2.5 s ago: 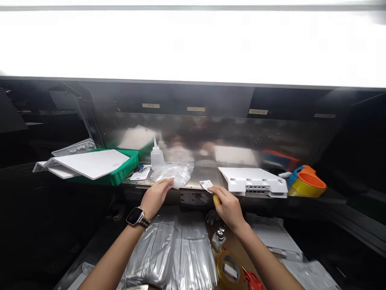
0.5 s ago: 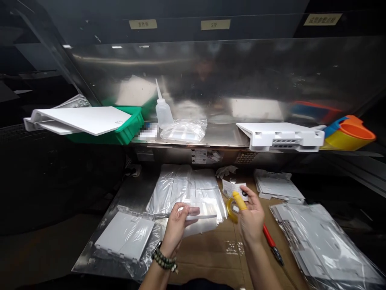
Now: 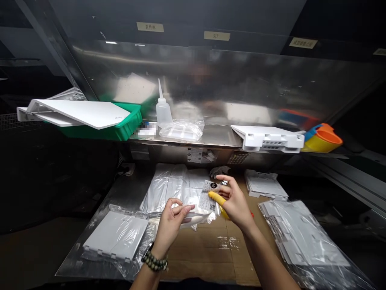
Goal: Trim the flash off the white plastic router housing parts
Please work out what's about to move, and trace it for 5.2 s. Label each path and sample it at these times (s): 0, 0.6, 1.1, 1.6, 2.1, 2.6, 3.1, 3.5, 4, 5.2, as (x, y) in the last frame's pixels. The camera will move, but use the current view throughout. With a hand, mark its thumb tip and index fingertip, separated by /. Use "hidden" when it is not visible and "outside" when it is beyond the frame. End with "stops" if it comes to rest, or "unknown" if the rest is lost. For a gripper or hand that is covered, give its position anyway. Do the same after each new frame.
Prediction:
small clear zip bag: (194, 214) (192, 214) (195, 214) (190, 215) (189, 221) (185, 238) (227, 245) (205, 263) (188, 237) (182, 240)
white printed label card: (210, 196) (201, 203) (200, 205) (190, 211) (187, 221) (188, 230) (226, 243) (202, 264) (183, 236) hidden
left hand: (189, 204)/(180, 205) (188, 203)/(181, 203) (188, 203)/(187, 202) (184, 199)/(186, 196) (183, 202)/(185, 205) (193, 206)/(191, 203) (215, 224)/(215, 222) (200, 238)/(206, 227) (186, 233)/(192, 215) (177, 239)/(186, 222)
right hand: (210, 193)/(217, 179) (206, 203)/(201, 193) (208, 202)/(200, 199) (197, 202)/(191, 203) (193, 215)/(185, 213) (197, 222)/(191, 211) unknown

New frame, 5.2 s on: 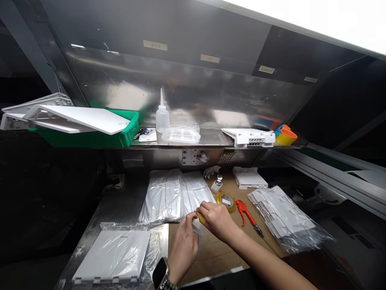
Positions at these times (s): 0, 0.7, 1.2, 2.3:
small clear zip bag: (198, 234) (200, 245) (198, 241) (192, 229)
white printed label card: hidden (199, 245) (198, 240) (192, 230)
left hand: (193, 234)/(198, 216) (188, 233)/(193, 220) (192, 236)/(197, 223) (186, 218)/(186, 211)
right hand: (202, 211)/(200, 215) (201, 215)/(196, 211) (199, 217)/(195, 216) (195, 221)/(190, 219)

